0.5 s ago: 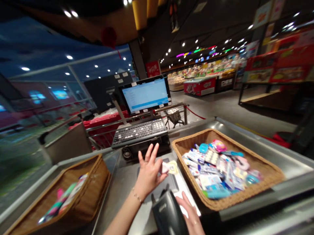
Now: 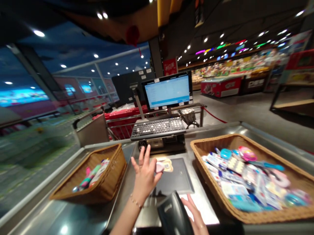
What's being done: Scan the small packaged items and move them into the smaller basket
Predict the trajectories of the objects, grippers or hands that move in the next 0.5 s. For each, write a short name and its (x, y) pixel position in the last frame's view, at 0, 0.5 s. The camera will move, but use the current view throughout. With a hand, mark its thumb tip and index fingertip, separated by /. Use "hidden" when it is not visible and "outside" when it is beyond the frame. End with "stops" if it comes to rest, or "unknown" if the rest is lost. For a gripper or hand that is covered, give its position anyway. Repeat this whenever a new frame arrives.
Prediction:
small yellow and white packaged item: (164, 165) (154, 170)
left hand: (160, 171)/(158, 164) (150, 174)/(147, 169)

